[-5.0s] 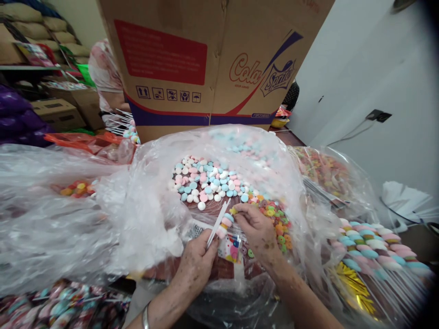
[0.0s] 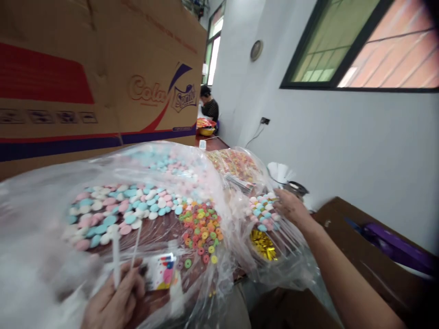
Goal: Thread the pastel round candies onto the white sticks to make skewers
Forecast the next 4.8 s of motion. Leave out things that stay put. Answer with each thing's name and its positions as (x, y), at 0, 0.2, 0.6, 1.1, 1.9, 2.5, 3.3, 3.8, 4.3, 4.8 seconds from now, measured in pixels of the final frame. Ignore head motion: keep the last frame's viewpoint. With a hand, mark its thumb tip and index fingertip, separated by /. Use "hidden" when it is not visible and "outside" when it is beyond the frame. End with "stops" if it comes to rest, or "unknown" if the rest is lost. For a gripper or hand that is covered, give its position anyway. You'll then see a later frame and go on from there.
bunch of white sticks: hidden (120, 257) (119, 260) (122, 258) (124, 262) (125, 262) (128, 261) (137, 257) stops
white skewer stick: hidden (139, 245) (138, 248) (138, 251) (139, 252) (141, 252) (143, 252) (153, 247) (153, 247) (150, 251)
pink and blue round candy: hidden hidden hidden hidden hidden (168, 211) (168, 226) (161, 223) (160, 223) (157, 230)
right hand: (278, 200)/(273, 192) (259, 193)/(256, 187) (175, 210)/(168, 209) (174, 230)/(161, 225) (171, 229)/(164, 228) (171, 214)/(169, 215) (171, 227)/(165, 235) (160, 220)/(160, 217) (159, 221)/(157, 215) (156, 230)/(152, 224)

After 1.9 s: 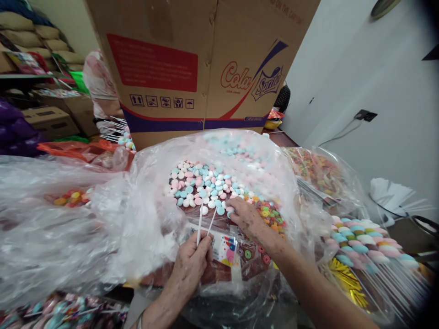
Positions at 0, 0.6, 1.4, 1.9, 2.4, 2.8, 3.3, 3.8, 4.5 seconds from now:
bunch of white sticks: (200, 227) (200, 227) (202, 227) (208, 227) (209, 227) (208, 226) (204, 226) (204, 225) hidden
white skewer stick: (211, 224) (211, 224) (213, 225) (221, 224) (221, 225) (219, 226) (214, 226) (216, 224) hidden
pink and blue round candy: hidden (234, 197) (229, 210) (230, 206) (230, 206) (226, 211) (211, 230) (214, 227) hidden
right hand: (232, 214)/(226, 211) (236, 200)/(234, 201) (232, 212)/(226, 217) (232, 204)/(229, 200) (232, 204)/(227, 198) (227, 211)/(221, 204) (212, 231)/(202, 223) (246, 212)/(245, 215) (241, 214)/(240, 218)

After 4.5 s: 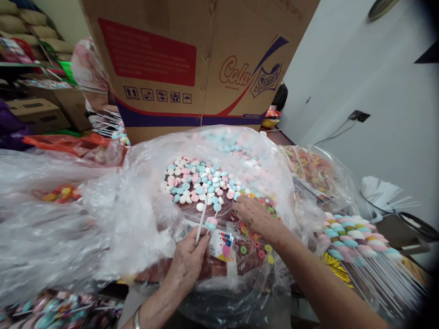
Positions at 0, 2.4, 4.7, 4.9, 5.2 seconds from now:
bunch of white sticks: hidden (193, 222) (199, 223) (202, 222) (205, 222)
white skewer stick: hidden (207, 216) (212, 218) (214, 219) (216, 219)
green candy ring: hidden (209, 212) (213, 214) (215, 216) (217, 217)
right hand: (238, 211)/(236, 215) (220, 207)/(214, 208) (224, 205)/(221, 202) (227, 201)/(224, 198) (225, 201)/(223, 195)

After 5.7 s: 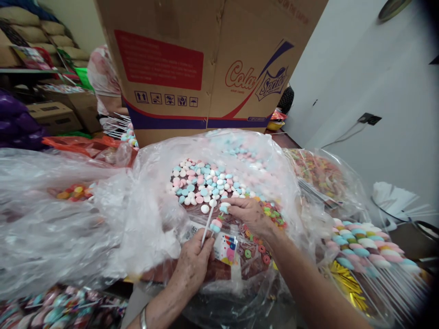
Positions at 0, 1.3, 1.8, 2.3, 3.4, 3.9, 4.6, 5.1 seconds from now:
white and blue round candy: (224, 207) (218, 216) (221, 218) (221, 217) (220, 217) (218, 216) (216, 215) (220, 216)
green candy ring: hidden hidden (241, 203) (227, 205) (223, 210) (221, 210) (219, 209) (223, 210)
right hand: (226, 209)/(220, 201) (250, 208)/(247, 210) (244, 204)/(240, 205) (228, 205)/(226, 201) (240, 205)/(239, 207) (178, 171)/(173, 172) (225, 181)/(220, 183) (248, 224)/(248, 229)

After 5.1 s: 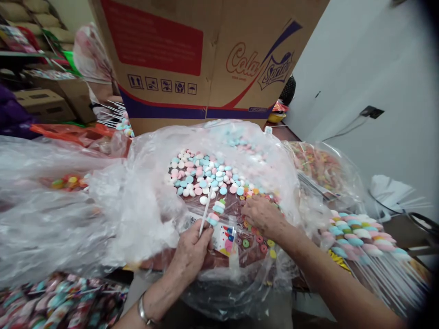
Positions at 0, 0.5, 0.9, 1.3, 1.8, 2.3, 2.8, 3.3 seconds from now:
green candy ring: (222, 201) (229, 207) (227, 207) hidden hidden hidden hidden hidden
red candy ring: hidden (234, 203) (231, 206) (225, 209) (227, 205) (226, 204) (226, 204) (223, 202)
right hand: (247, 215)/(247, 220) (235, 201)/(231, 200) (235, 206)/(226, 206) (230, 207)/(221, 204) (225, 192)/(222, 190) (215, 194)/(211, 194) (213, 199)/(209, 201) (231, 193)/(230, 187)

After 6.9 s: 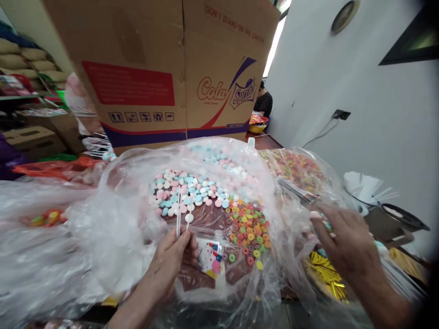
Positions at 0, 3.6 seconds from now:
bunch of white sticks: (179, 215) (227, 224)
left hand: (195, 229)/(192, 242) (209, 268)/(210, 284)
right hand: (311, 222)/(307, 210) (238, 261)/(236, 242)

